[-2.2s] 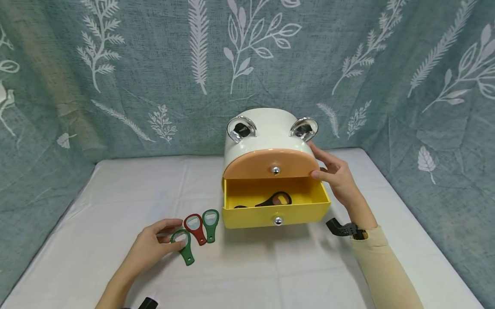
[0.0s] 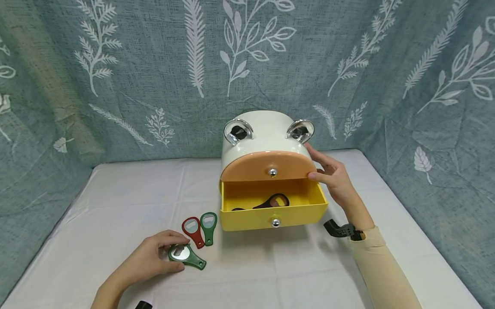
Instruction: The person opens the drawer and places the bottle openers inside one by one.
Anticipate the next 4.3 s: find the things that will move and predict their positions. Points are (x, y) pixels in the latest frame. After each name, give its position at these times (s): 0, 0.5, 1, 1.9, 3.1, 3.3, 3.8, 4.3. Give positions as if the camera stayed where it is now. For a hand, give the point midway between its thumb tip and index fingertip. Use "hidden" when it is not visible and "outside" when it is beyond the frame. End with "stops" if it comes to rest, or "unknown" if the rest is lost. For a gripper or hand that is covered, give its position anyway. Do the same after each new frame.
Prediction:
green bottle opener: (186, 256) (187, 253) (186, 248) (180, 217) (239, 191) (242, 191) (242, 204) (242, 204)
left hand: (182, 251) (182, 249) (180, 244) (174, 214) (231, 190) (235, 189) (238, 193) (265, 216)

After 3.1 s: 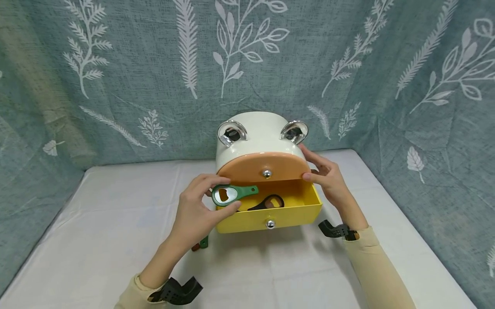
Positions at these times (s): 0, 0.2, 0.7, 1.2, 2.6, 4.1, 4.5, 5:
green bottle opener: (232, 194) (235, 194) (235, 208) stops
yellow drawer: (268, 210) (268, 210) (268, 210) (268, 210) (269, 210) (269, 210) (268, 203) (267, 199)
left hand: (225, 192) (229, 192) (232, 196) (259, 218) (267, 222) (266, 221) (265, 214) (263, 208)

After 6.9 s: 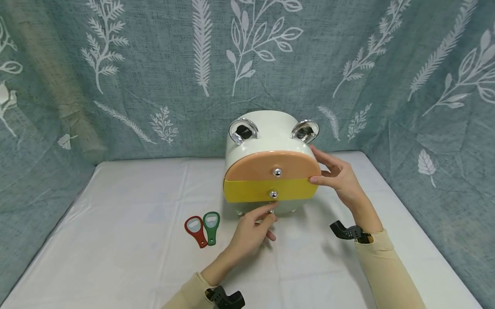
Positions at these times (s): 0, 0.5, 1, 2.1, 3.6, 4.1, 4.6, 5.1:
pale green drawer: (271, 207) (271, 207) (271, 207) (271, 209) (272, 210) (272, 210) (272, 210) (273, 218)
left hand: (265, 207) (262, 209) (262, 208) (262, 209) (264, 212) (264, 212) (264, 214) (268, 225)

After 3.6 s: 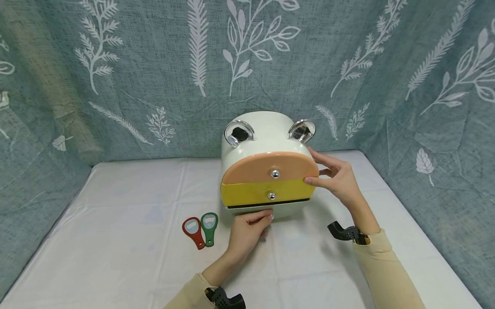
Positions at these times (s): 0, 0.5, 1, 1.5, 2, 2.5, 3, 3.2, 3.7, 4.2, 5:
red bottle opener: (193, 232) (193, 232) (193, 232) (193, 232) (193, 232) (193, 232) (193, 232) (193, 232) (194, 232) (197, 238) (197, 241)
pale green drawer: (270, 210) (270, 210) (270, 211) (272, 219) (273, 225) stops
left hand: (262, 213) (262, 213) (262, 215) (267, 226) (264, 244) (189, 214) (178, 217) (181, 219) (185, 227) (186, 229) (188, 234)

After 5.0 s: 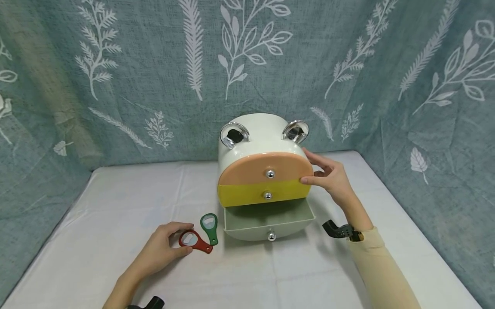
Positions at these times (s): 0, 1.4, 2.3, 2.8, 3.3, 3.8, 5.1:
red bottle opener: (194, 241) (180, 225) (235, 209) (265, 218) stops
left hand: (186, 236) (178, 223) (230, 211) (218, 203) (197, 201) (201, 217) (201, 230)

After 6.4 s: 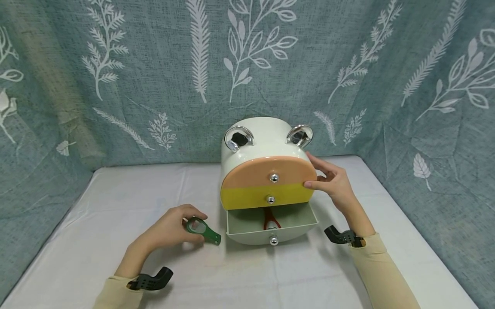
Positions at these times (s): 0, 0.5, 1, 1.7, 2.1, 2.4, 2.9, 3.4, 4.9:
green bottle opener: (202, 230) (190, 205) (204, 205) (235, 217) (265, 221) stops
left hand: (198, 226) (187, 204) (197, 204) (228, 214) (231, 217) (236, 219) (263, 241) (272, 238) (271, 239)

